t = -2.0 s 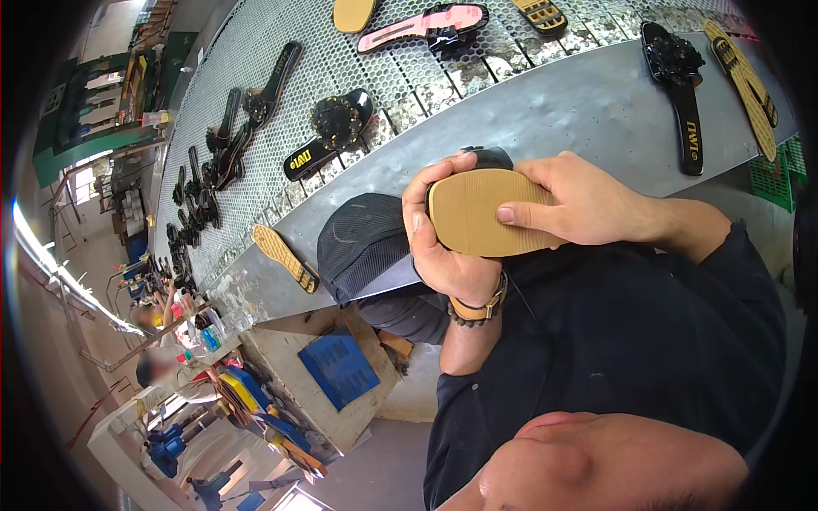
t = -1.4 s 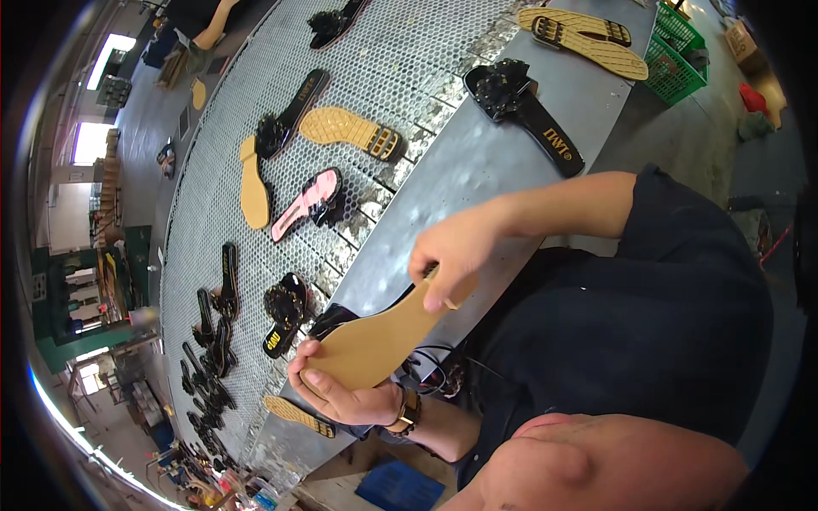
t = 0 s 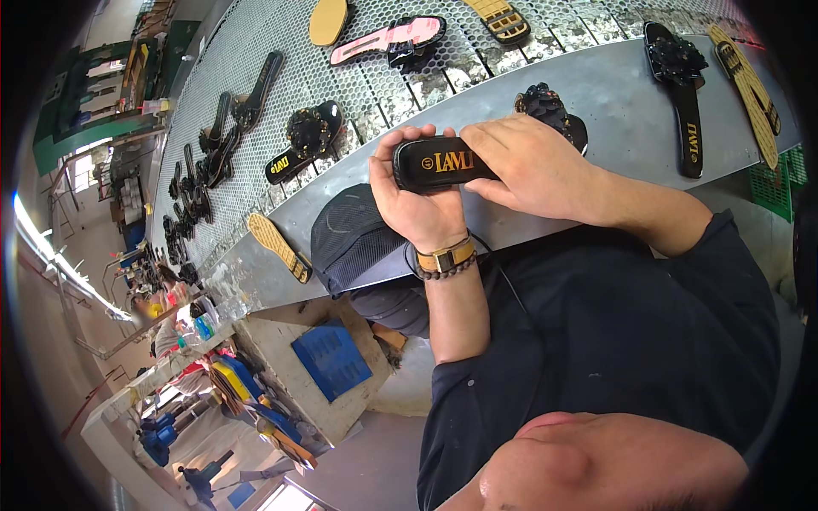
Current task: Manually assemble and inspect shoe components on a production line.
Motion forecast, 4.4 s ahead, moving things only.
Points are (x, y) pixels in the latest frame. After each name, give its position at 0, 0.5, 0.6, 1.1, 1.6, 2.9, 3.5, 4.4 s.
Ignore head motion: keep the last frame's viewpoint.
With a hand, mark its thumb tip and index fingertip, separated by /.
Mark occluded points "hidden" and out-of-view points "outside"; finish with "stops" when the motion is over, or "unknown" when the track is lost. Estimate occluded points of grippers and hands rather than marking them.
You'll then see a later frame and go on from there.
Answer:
black flower sandal with tan sole: (486, 153) (499, 169) (510, 167) outside outside stops
black flower sandal upper with pink underside: (389, 41) (389, 41) (389, 41) (389, 41) (372, 89) (505, 149) (511, 141) (509, 129)
tan outsole: (496, 17) (496, 17) (496, 17) (496, 17) outside (538, 220) (562, 197) hidden
left hand: (371, 161)/(395, 138) (455, 153)/(410, 112) (473, 154)/(428, 108) (444, 47)/(415, 43) (331, 150)/(315, 151) (437, 194)/(463, 146) (455, 168)/(440, 134) (455, 161)/(417, 135)
right hand: (484, 189)/(469, 138) (500, 177)/(489, 145) (499, 169)/(483, 147) outside (474, 28)/(461, 11) (537, 206)/(545, 193) (587, 218)/(572, 191) outside

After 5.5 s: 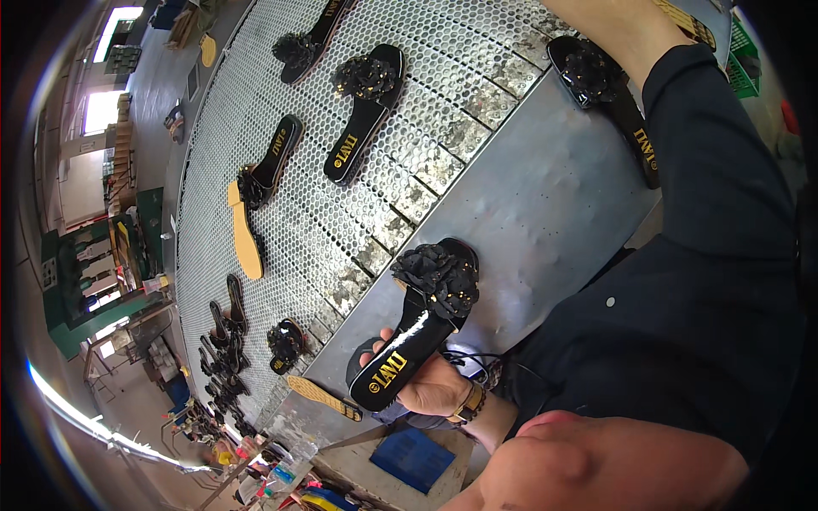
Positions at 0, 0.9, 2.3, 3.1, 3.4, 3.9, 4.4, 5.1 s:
black flower sandal upper with pink underside: (415, 324) (426, 312) (438, 353) (521, 363) (573, 295) (535, 293) (655, 212) (561, 21)
tan outsole: hidden hidden hidden (434, 275) (428, 282) (415, 296) hidden hidden
left hand: (389, 378)/(362, 357) (421, 341)/(374, 313) (405, 334)/(387, 311) (464, 296)/(413, 278) (460, 272)/(439, 256) (385, 397)/(360, 374) (559, 250)/(528, 213) (416, 367)/(362, 353)
right hand: outside (378, 283)/(316, 245) (477, 295)/(446, 272) (498, 304)/(467, 249) (475, 277)/(473, 247) (530, 195)/(480, 174) (564, 143)/(544, 142) (489, 4)/(494, 35)

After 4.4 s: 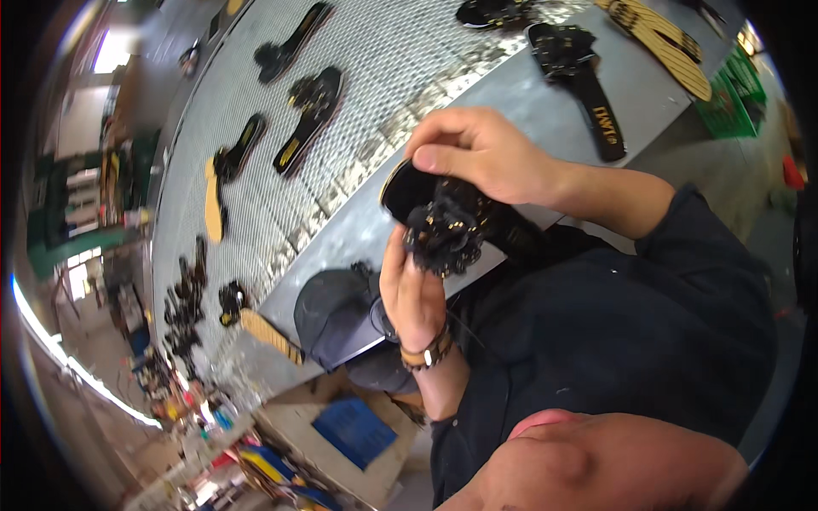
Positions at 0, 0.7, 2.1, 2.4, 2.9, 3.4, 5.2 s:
black flower sandal upper with pink underside: (460, 220) (353, 83) (372, 58) stops
tan outsole: (271, 335) (271, 335) (258, 354) (216, 338) (464, 103) (598, 108) hidden
tan outsole: (661, 49) (661, 49) (661, 49) (661, 49) (646, 42) (592, 109) hidden
tan outsole: (667, 28) (667, 28) outside outside (646, 21) (589, 70) hidden
left hand: (427, 250)/(407, 215) (301, 325)/(269, 308) (256, 326)/(241, 332) (243, 311)/(226, 315) (449, 125)/(448, 112) (577, 90)/(581, 81) (430, 76)/(413, 68)
right hand: (414, 159)/(404, 157) (393, 36)/(408, 60) (645, 9)/outside outside (654, 49)/(649, 40) (636, 163)/(615, 115) (711, 181)/(716, 178)

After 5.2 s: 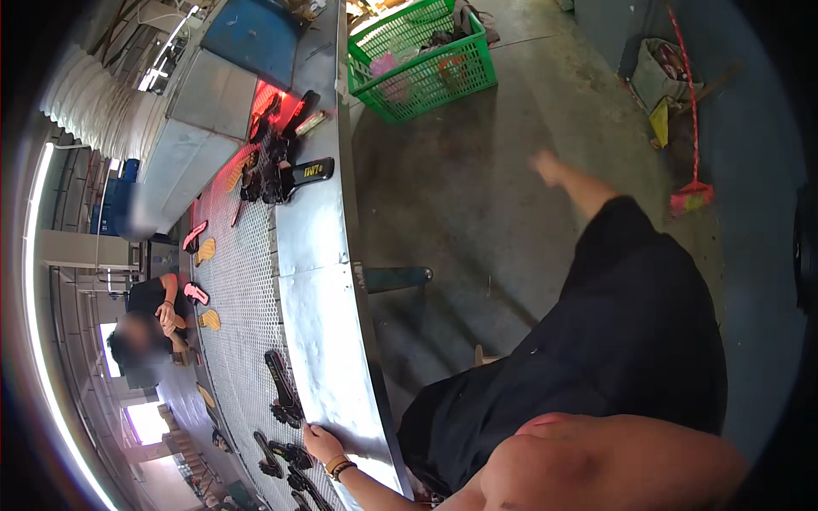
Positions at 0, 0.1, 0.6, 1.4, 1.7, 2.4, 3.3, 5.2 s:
black flower sandal: (294, 176) (294, 176) (294, 176) (313, 123) (307, 127) (291, 105) hidden hidden
black flower sandal upper with pink underside: (240, 204) (240, 204) (240, 204) (240, 204) (240, 204) (240, 204) (240, 204) (380, 410)
left hand: (311, 427)/(305, 424) (312, 426)/(305, 422) (322, 435)/(311, 429) (327, 428)/(315, 422) (325, 426)/(312, 421) (323, 423)/(310, 418) (326, 410)/(306, 402) (368, 482)/(365, 480)
right hand: (527, 159)/(527, 148) (560, 250)/(560, 249) (365, 156)/(359, 144) (339, 88)/(342, 82) (309, 115)/(303, 114) (307, 114)/(300, 113) (308, 96)/(305, 83) (231, 244)/(219, 238)

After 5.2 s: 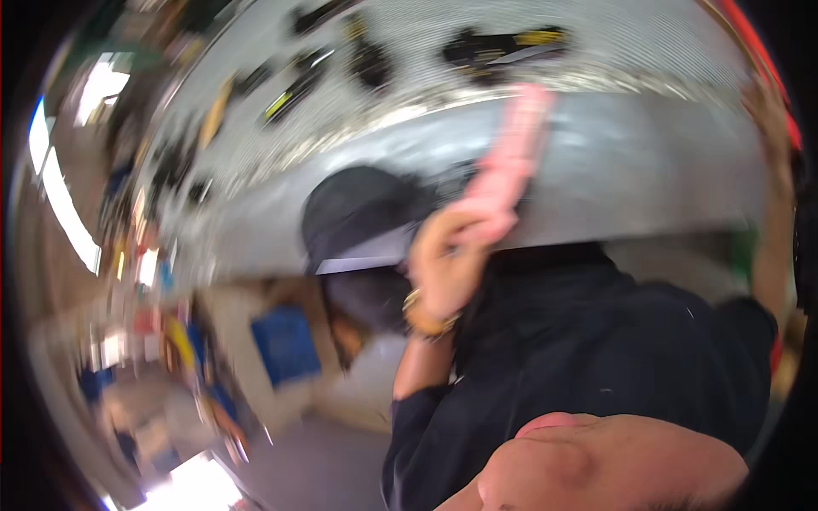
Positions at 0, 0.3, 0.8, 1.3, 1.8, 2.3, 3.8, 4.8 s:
black flower sandal upper with pink underside: (509, 166) (421, 119) (355, 139) (503, 78) (466, 149) (500, 185) (482, 168) (439, 105)
tan outsole: hidden (703, 214) (728, 168) (618, 172) (714, 59) (610, 55) (594, 158) (577, 98)
left hand: (483, 229)/(483, 221) (397, 189)/(403, 180) (333, 238)/(332, 214) (277, 228)/(274, 198) (412, 104)/(414, 74) (452, 124)/(484, 96) (525, 149)/(547, 112) (457, 122)/(452, 95)
right hand: (750, 92)/(748, 70) (700, 259)/(716, 231) (716, 204)/(722, 189) (664, 211)/(656, 176) (698, 76)/(664, 34) (639, 116)/(583, 83) (591, 169)/(585, 166) (630, 61)/(603, 50)

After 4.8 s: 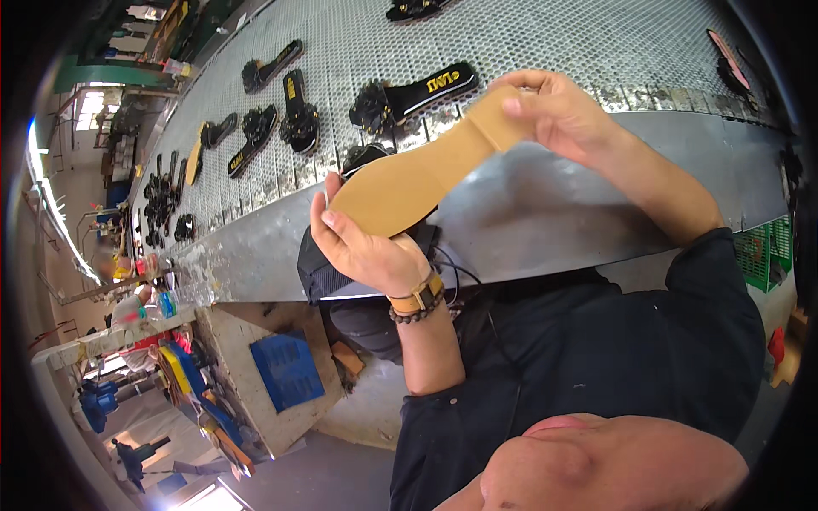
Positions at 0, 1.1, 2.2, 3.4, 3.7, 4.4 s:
black flower sandal upper with pink underside: (368, 158) (502, 165) (529, 172) (574, 185) (594, 174) (636, 165)
tan outsole: (428, 170) hidden hidden hidden hidden (636, 140)
left hand: (334, 208)/(333, 182) (410, 151)/(415, 132) (512, 168)/(422, 120) (526, 141)/(506, 110) (534, 123)/(515, 89) (653, 252)/(549, 71)
right hand: (511, 100)/(490, 91) (494, 192)/(490, 149) (508, 206)/(523, 148) (541, 145)/(529, 106) (581, 102)/(565, 103) (659, 180)/(655, 136)

